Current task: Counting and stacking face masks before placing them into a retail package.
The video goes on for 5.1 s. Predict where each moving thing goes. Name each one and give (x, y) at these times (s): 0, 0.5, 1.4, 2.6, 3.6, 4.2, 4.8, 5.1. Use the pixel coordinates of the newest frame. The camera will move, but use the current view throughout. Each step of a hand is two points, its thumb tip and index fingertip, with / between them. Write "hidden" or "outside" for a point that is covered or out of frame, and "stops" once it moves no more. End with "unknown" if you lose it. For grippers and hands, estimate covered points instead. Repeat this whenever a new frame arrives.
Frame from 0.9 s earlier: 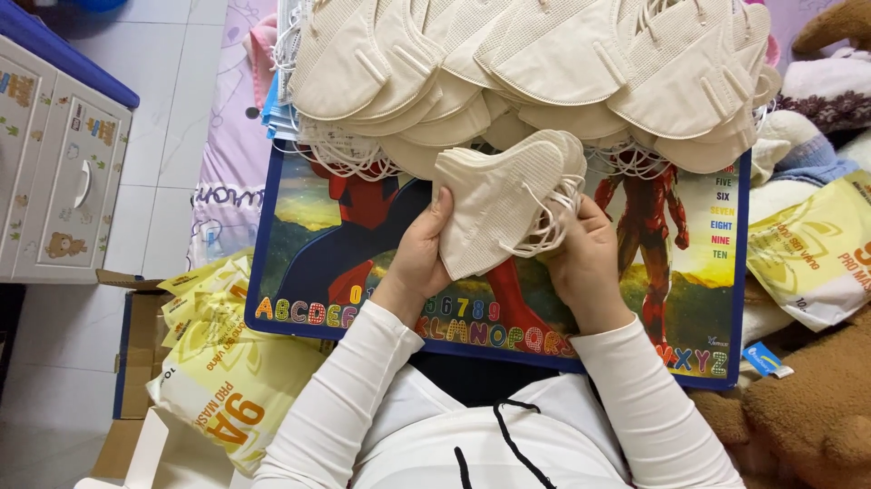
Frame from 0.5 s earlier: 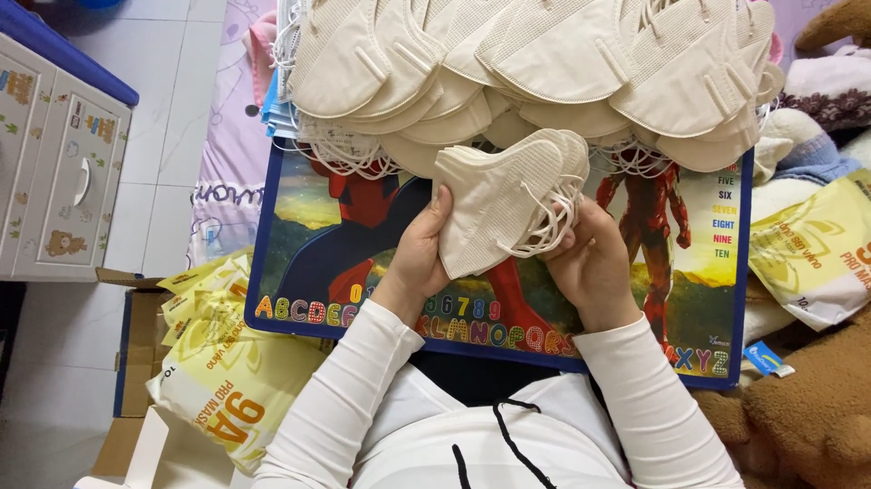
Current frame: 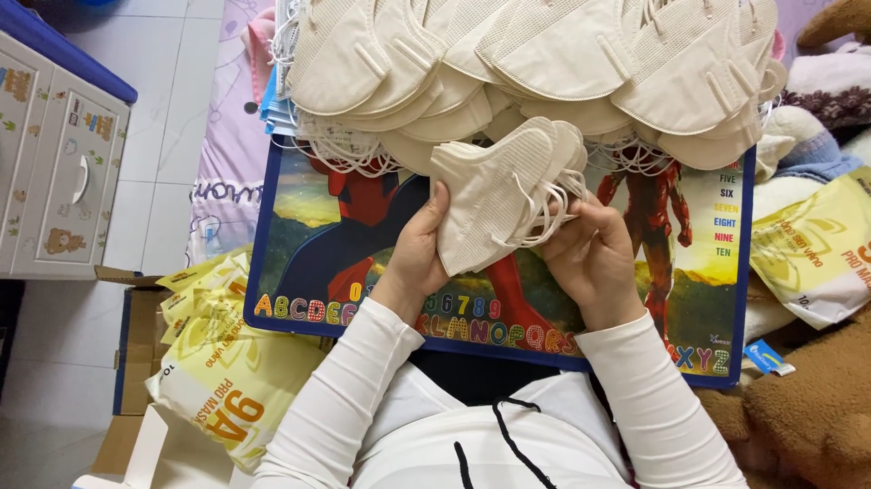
small stack of beige folded face masks: (499, 190) (500, 190) (504, 195) (501, 193) (506, 196) (505, 192) (527, 198) (529, 211)
left hand: (439, 180)/(473, 173) (439, 182)/(470, 171) (443, 183)/(469, 171) (438, 182)/(467, 170) (444, 187)/(468, 173) (450, 190)/(461, 190) (497, 223)/(477, 197) (507, 231)/(494, 202)
right hand: (589, 199)/(576, 201) (502, 252)/(549, 194) (579, 200)/(577, 200) (519, 251)/(539, 201) (584, 202)/(560, 216) (585, 222)/(572, 195) (613, 196)/(597, 147) (603, 180)/(582, 186)

